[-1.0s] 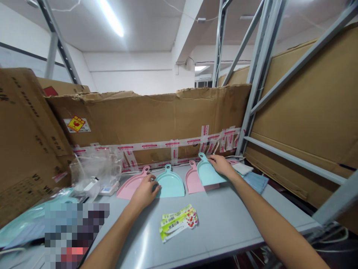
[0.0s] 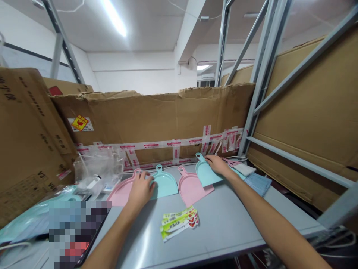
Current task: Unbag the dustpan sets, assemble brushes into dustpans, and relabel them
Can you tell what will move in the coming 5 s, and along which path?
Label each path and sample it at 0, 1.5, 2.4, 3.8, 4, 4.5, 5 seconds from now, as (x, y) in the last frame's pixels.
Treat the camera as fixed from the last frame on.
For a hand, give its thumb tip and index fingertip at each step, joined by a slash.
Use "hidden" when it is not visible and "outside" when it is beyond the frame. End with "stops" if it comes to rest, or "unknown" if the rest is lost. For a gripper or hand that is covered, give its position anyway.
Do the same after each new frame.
pink dustpan: (123, 192) (128, 192) (128, 192) (116, 195) (116, 195) (131, 196) (127, 193)
teal dustpan: (163, 184) (156, 179) (155, 184) stops
teal dustpan: (207, 173) (217, 175) stops
pink brush with white bristles: (239, 167) (233, 165) (238, 164) (237, 162) (237, 163) (240, 157) (216, 156)
left hand: (155, 184)/(157, 183) (172, 188)/(176, 181) (172, 189)/(175, 184) (145, 174)/(144, 178) (146, 175)/(146, 179) (139, 175)/(140, 177) (159, 178)/(163, 177)
right hand: (205, 160)/(202, 161) (231, 173)/(226, 162) (235, 166)/(235, 161) (238, 159)/(239, 158) (232, 166)/(233, 162) (244, 153)/(243, 154) (227, 148)/(224, 150)

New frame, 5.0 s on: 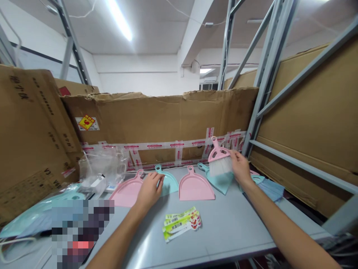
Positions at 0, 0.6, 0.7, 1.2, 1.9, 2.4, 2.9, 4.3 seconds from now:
pink dustpan: (195, 186) (195, 186) (196, 186) (182, 172) (178, 176) (179, 178) (176, 184) (176, 187)
pink brush with white bristles: (219, 158) (204, 164) (203, 164) (193, 174) (182, 176) (180, 177) (176, 183) (174, 186)
left hand: (162, 179)/(166, 178) (180, 191)/(178, 199) (179, 189)/(177, 197) (172, 182)/(169, 190) (179, 181)/(176, 173) (176, 180)/(175, 175) (173, 176)/(174, 177) (173, 176)/(174, 180)
right hand: (231, 151)/(227, 152) (208, 162)/(208, 160) (208, 162)/(208, 160) (201, 166)/(201, 167) (189, 177)/(186, 167) (187, 180)/(190, 164) (182, 185)/(181, 175) (182, 187)/(181, 174)

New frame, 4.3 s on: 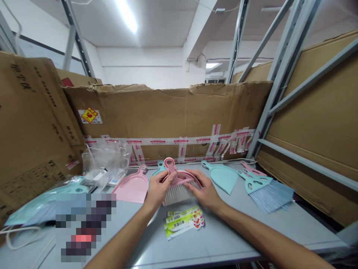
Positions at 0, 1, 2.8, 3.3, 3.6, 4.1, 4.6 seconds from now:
pink dustpan: (133, 188) (133, 188) (137, 189) (136, 172) (137, 163) (171, 182) (174, 182)
pink dustpan: (178, 185) (197, 178) (194, 177) (197, 175) (194, 176) (199, 178) (199, 178)
pink brush with white bristles: (177, 183) (196, 176) (193, 176) (196, 174) (193, 174) (198, 176) (198, 176)
pink brush with white bristles: (250, 169) (250, 169) (250, 169) (250, 169) (250, 169) (250, 169) (247, 162)
left hand: (176, 173)/(177, 177) (176, 188)/(179, 181) (137, 176)/(142, 175) (128, 162)/(133, 156) (125, 158)/(125, 149) (161, 169)/(153, 160) (166, 173)/(161, 165)
right hand: (185, 184)/(184, 171) (203, 170)/(202, 163) (199, 183)/(194, 175) (192, 191)/(187, 188) (189, 192)/(183, 188) (217, 161)/(214, 159) unknown

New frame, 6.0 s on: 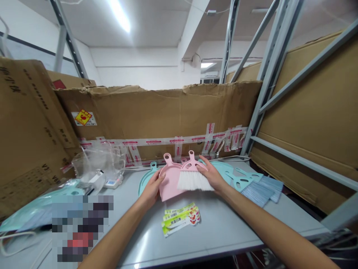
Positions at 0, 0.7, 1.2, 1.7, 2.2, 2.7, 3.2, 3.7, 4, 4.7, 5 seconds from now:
pink brush with white bristles: (194, 173) (196, 169) (202, 162) (199, 162) (200, 163) (203, 163) (201, 163) (200, 165) (200, 165) (194, 170) (184, 182)
right hand: (197, 165)/(198, 155) (201, 161)/(201, 156) (201, 161)/(201, 158) (201, 160)/(203, 158) (201, 160)/(199, 159) (204, 160)/(202, 158) (202, 160)/(200, 159) (201, 162)/(198, 161) (201, 163)/(200, 161) (197, 166)/(198, 176) (188, 179)/(187, 190)

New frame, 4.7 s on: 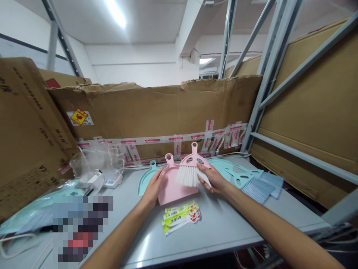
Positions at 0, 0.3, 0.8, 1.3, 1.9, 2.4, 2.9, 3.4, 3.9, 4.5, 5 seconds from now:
pink dustpan: (173, 185) (170, 183) (175, 182) (177, 185) (167, 188) (164, 188) (163, 188) (192, 166) (204, 168) (200, 173) (194, 174)
teal dustpan: (149, 180) (149, 180) (149, 180) (149, 180) (149, 180) (149, 180) (149, 180) (149, 180) (149, 180) (133, 180) (132, 179)
pink dustpan: hidden hidden (187, 167) (187, 167) (187, 167) (187, 167) (187, 167) (187, 167) (183, 176) (171, 177) (169, 179)
pink brush with white bristles: hidden hidden (186, 167) (186, 167) (186, 167) (186, 167) (186, 167) (186, 167) (183, 174) (171, 175) (170, 177)
pink brush with white bristles: (194, 168) (181, 181) (175, 179) (177, 181) (167, 185) (164, 185) (163, 185) (192, 162) (202, 165) (199, 170) (193, 171)
left hand: (166, 170)/(168, 167) (171, 173)/(171, 167) (171, 173)/(173, 168) (173, 175)/(175, 170) (172, 174)/(174, 176) (173, 174)/(173, 180) (173, 174)/(172, 181) (169, 175)/(170, 171) (173, 186)/(176, 183) (158, 187)/(158, 185) (148, 188)/(152, 179)
right hand: (196, 164)/(197, 174) (187, 177)/(187, 188) (187, 175)/(188, 183) (186, 175)/(184, 171) (183, 179)/(180, 174) (183, 179)/(179, 174) (183, 180)/(179, 174) (203, 158)/(202, 158) (209, 155)/(208, 157) (207, 161)/(206, 161) (202, 165)/(202, 162)

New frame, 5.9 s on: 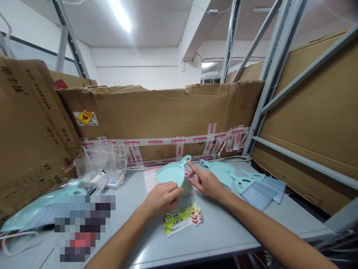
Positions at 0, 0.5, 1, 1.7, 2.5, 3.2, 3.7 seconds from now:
pink dustpan: (189, 175) (189, 175) (189, 175) (170, 179) (168, 175) (168, 175) hidden
teal dustpan: (172, 173) (195, 161) (194, 161) (196, 164) (191, 180) (175, 176) (174, 176)
pink dustpan: (152, 179) (157, 176) (147, 181) (135, 182) stops
pink brush with white bristles: (153, 178) (158, 175) (148, 179) (137, 179) stops
pink brush with white bristles: (189, 173) (189, 173) (189, 173) (169, 177) (168, 173) hidden hidden
teal brush with blue bristles: (248, 186) (248, 186) (248, 186) (248, 186) (248, 186) (246, 188) (243, 176)
left hand: (175, 195)/(183, 193) (162, 186)/(160, 187) (168, 182)/(164, 190) (153, 182)/(151, 190) (165, 170)/(168, 173) (168, 179)/(167, 172) (168, 180)/(167, 171)
right hand: (190, 181)/(186, 162) (208, 169)/(206, 163) (209, 168)/(206, 162) (209, 168)/(207, 163) (205, 177)/(199, 172) (227, 176)/(231, 172) (227, 154)/(225, 153)

